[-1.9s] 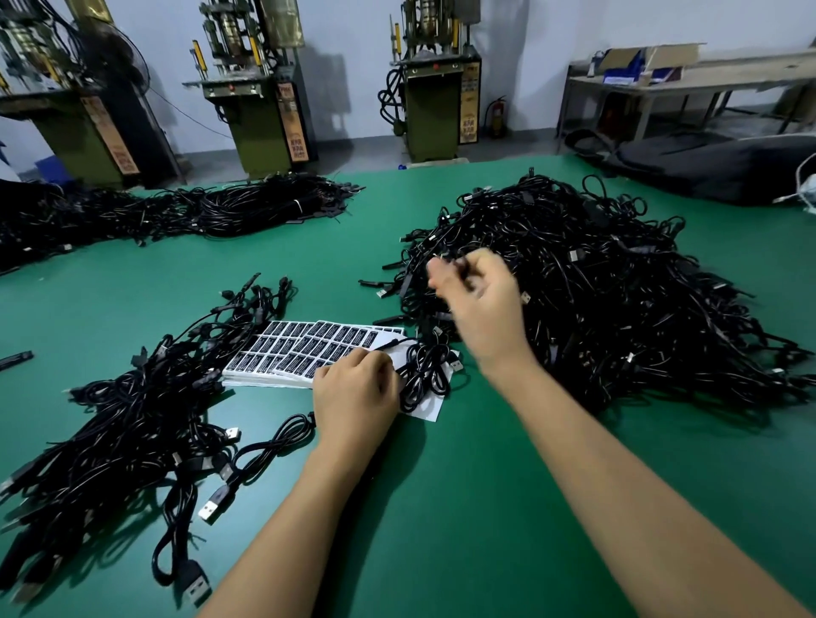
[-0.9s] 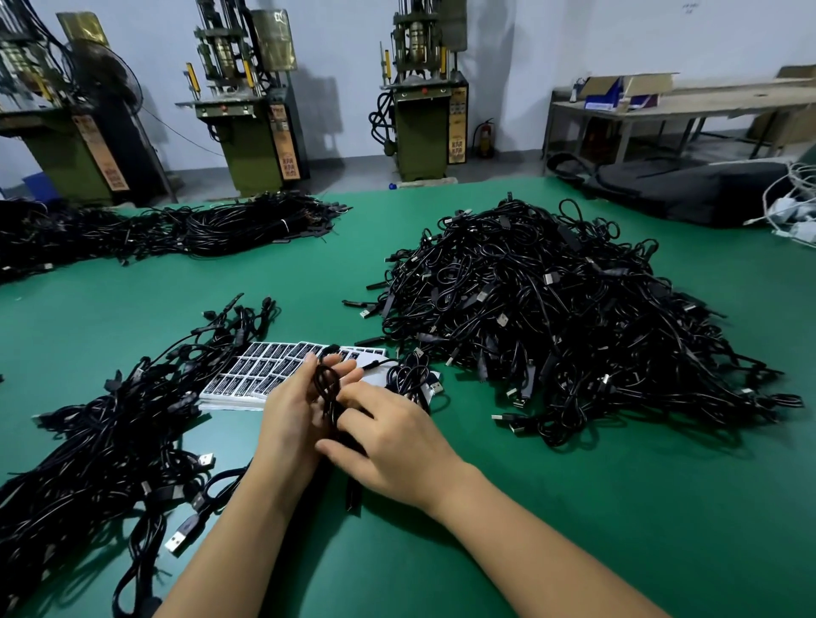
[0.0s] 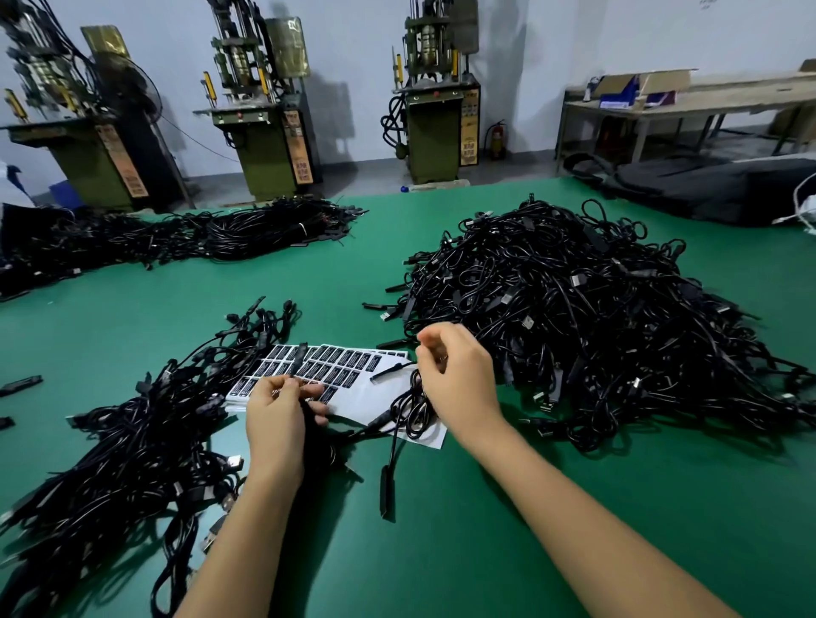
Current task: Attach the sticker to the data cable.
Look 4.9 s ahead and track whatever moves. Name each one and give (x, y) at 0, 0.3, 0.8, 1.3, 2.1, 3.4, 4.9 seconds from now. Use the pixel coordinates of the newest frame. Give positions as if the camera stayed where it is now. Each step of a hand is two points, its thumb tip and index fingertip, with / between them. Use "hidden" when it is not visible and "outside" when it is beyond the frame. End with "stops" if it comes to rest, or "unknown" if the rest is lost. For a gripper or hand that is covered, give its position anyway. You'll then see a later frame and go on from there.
black bundled USB data cable: (314, 443) (324, 444) (326, 444) (328, 445) (333, 442) (348, 450) (379, 457)
left hand: (295, 385)/(303, 382) (299, 387)/(310, 383) (299, 388)/(313, 383) (303, 384)/(317, 384) (307, 385)/(320, 383) (364, 366)/(373, 359) (410, 384)/(425, 399)
right hand: (419, 346)/(411, 341) (370, 364)/(355, 362) (367, 369)/(354, 362) (370, 366)/(356, 359) (361, 371)/(360, 372) (446, 342)/(446, 332) (451, 353)/(452, 345)

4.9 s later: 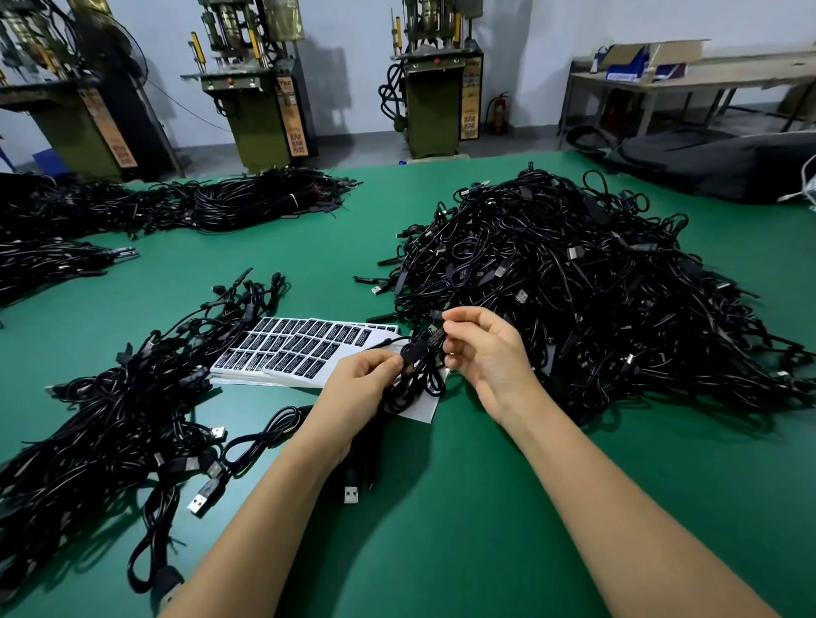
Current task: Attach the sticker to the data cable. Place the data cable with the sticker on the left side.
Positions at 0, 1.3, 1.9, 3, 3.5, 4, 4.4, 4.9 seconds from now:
black bundled USB data cable: (366, 431) (363, 431) (365, 433) (367, 434) (377, 435) (373, 435) (373, 434) (160, 400)
small black label sticker: (433, 334) (404, 352) (403, 355) (402, 354) (401, 354) (404, 354) (407, 354) hidden
left hand: (399, 357)/(414, 373) (391, 357)/(415, 372) (387, 359)/(415, 370) (393, 355)/(411, 372) (395, 356)/(419, 371) (393, 356)/(418, 365) (394, 353)/(402, 381) (151, 320)/(171, 342)
right hand: (442, 326)/(444, 318) (416, 342)/(419, 338) (415, 342)/(419, 337) (413, 346)/(416, 341) (416, 350)/(415, 349) (392, 349)/(408, 348) (421, 337)/(415, 350) (473, 318)/(457, 333)

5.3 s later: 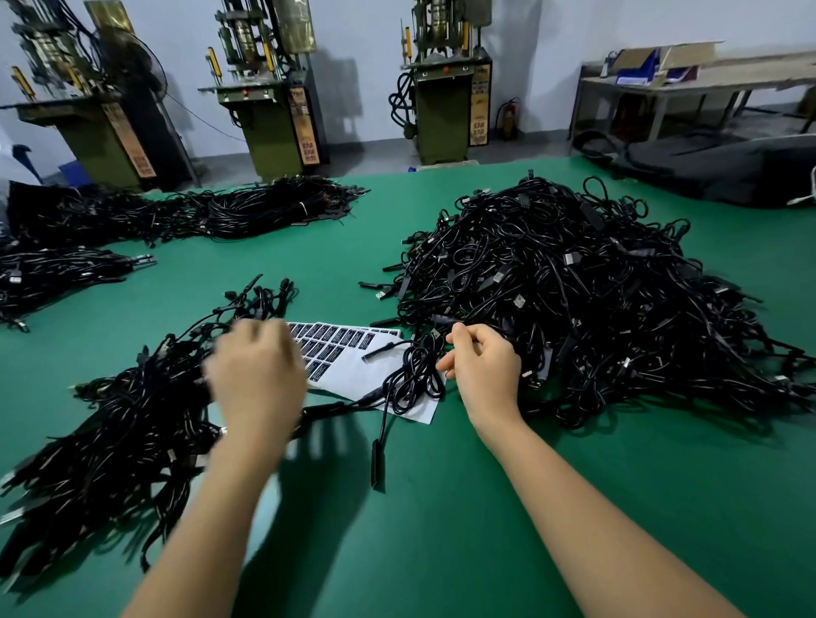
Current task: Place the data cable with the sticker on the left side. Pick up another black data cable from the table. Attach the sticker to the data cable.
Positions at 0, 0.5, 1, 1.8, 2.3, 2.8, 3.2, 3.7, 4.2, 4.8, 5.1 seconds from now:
black bundled USB data cable: hidden hidden (433, 295) (349, 388) (328, 425) (309, 410) (296, 412) stops
left hand: (297, 348)/(294, 346) (397, 378)/(393, 382) (400, 379)/(396, 380) (350, 348)/(378, 349) (349, 344)/(370, 341) (309, 346)/(323, 344) (282, 358)/(298, 359) stops
right hand: (459, 327)/(447, 345) (416, 321)/(404, 290) (436, 313)/(431, 312) (377, 376)/(358, 366) (352, 415)/(330, 403) (443, 343)/(429, 325) (401, 331)/(390, 327) (334, 359)/(332, 360) (338, 355)/(335, 352) (334, 362)/(337, 355) (332, 361)/(335, 352)

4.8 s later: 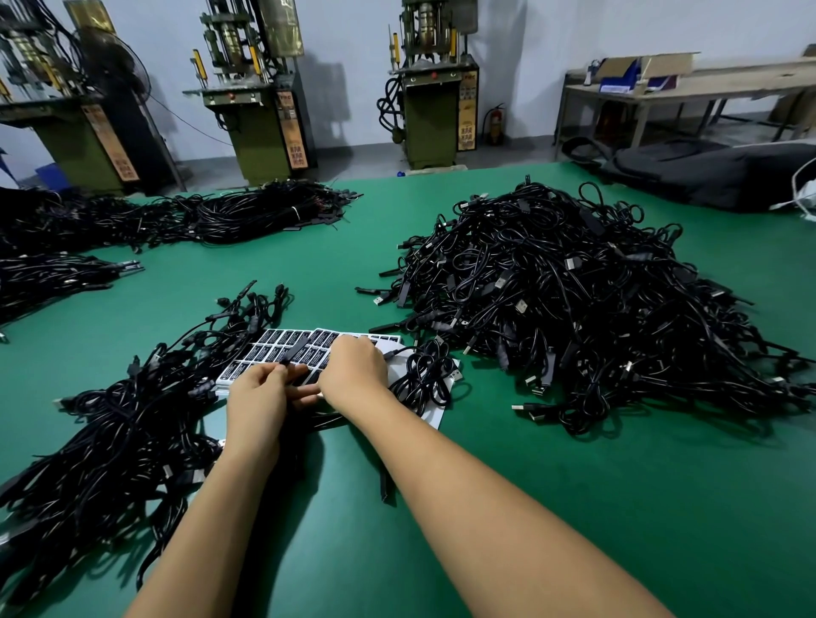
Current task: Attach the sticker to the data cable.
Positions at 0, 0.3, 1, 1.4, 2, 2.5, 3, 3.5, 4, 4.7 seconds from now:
black bundled USB data cable: (292, 427) (292, 428) (292, 428) (292, 428) (292, 428) (324, 433) (370, 432) stops
small black label sticker: hidden hidden hidden hidden hidden (405, 338) (408, 349) (403, 354) stops
left hand: (282, 368)/(297, 369) (283, 369)/(298, 368) (286, 368)/(301, 370) (283, 369)/(298, 370) (284, 368)/(297, 366) (341, 343)/(354, 346) (388, 358)/(398, 364) (391, 363)/(403, 350) (394, 370)/(407, 356) (398, 367)/(407, 356)
right hand: (333, 370)/(336, 362) (332, 369)/(333, 360) (333, 364)/(333, 361) (322, 372)/(329, 361) (324, 370)/(320, 358) (411, 328)/(418, 316) (418, 342)/(432, 333) (415, 346)/(427, 339) (414, 346)/(422, 345) (411, 348)/(419, 346)

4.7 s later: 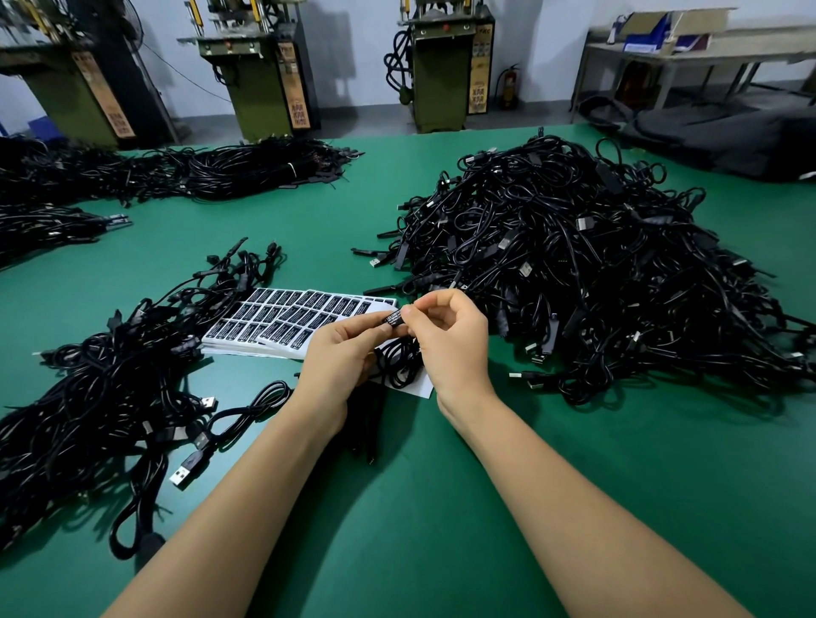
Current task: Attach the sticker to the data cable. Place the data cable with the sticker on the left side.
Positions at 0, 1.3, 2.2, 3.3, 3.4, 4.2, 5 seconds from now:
black bundled USB data cable: (362, 400) (367, 401) (369, 403) (355, 408) (337, 411) hidden hidden
left hand: (390, 329)/(400, 318) (385, 325)/(392, 316) (389, 325)/(397, 314) (387, 328)/(393, 318) (371, 326)/(379, 317) (346, 334)/(346, 331) (362, 344)/(361, 351)
right hand: (405, 310)/(414, 308) (404, 314)/(409, 312) (423, 302)/(421, 301) (404, 321)/(398, 312) (412, 315)/(405, 311) (459, 301)/(448, 308) (423, 294)/(413, 279)

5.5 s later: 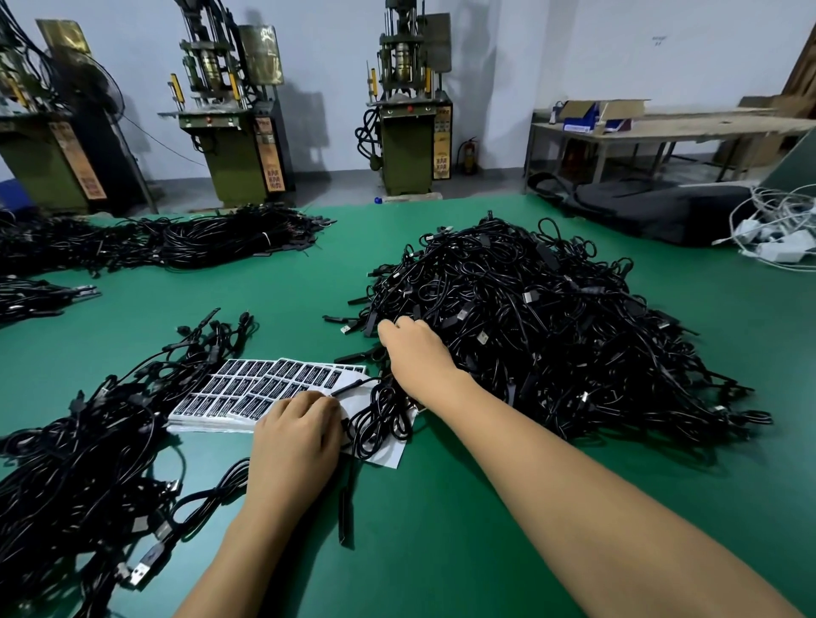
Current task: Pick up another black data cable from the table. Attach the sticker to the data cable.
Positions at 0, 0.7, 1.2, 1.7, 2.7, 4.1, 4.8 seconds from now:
black bundled USB data cable: (405, 334) (444, 326) (456, 291) (418, 396) (414, 393) (449, 440) (427, 394)
left hand: (336, 411)/(333, 418) (336, 411)/(333, 417) (337, 410)/(335, 413) (335, 415)/(335, 412) (334, 418)/(334, 412) (361, 397)/(373, 376) (326, 379)/(345, 408)
right hand: (409, 345)/(389, 341) (455, 235)/(439, 241) (482, 145)/(463, 145) (400, 362)/(436, 356) (395, 384)/(408, 330) (393, 427)/(378, 380) (433, 257)/(414, 284)

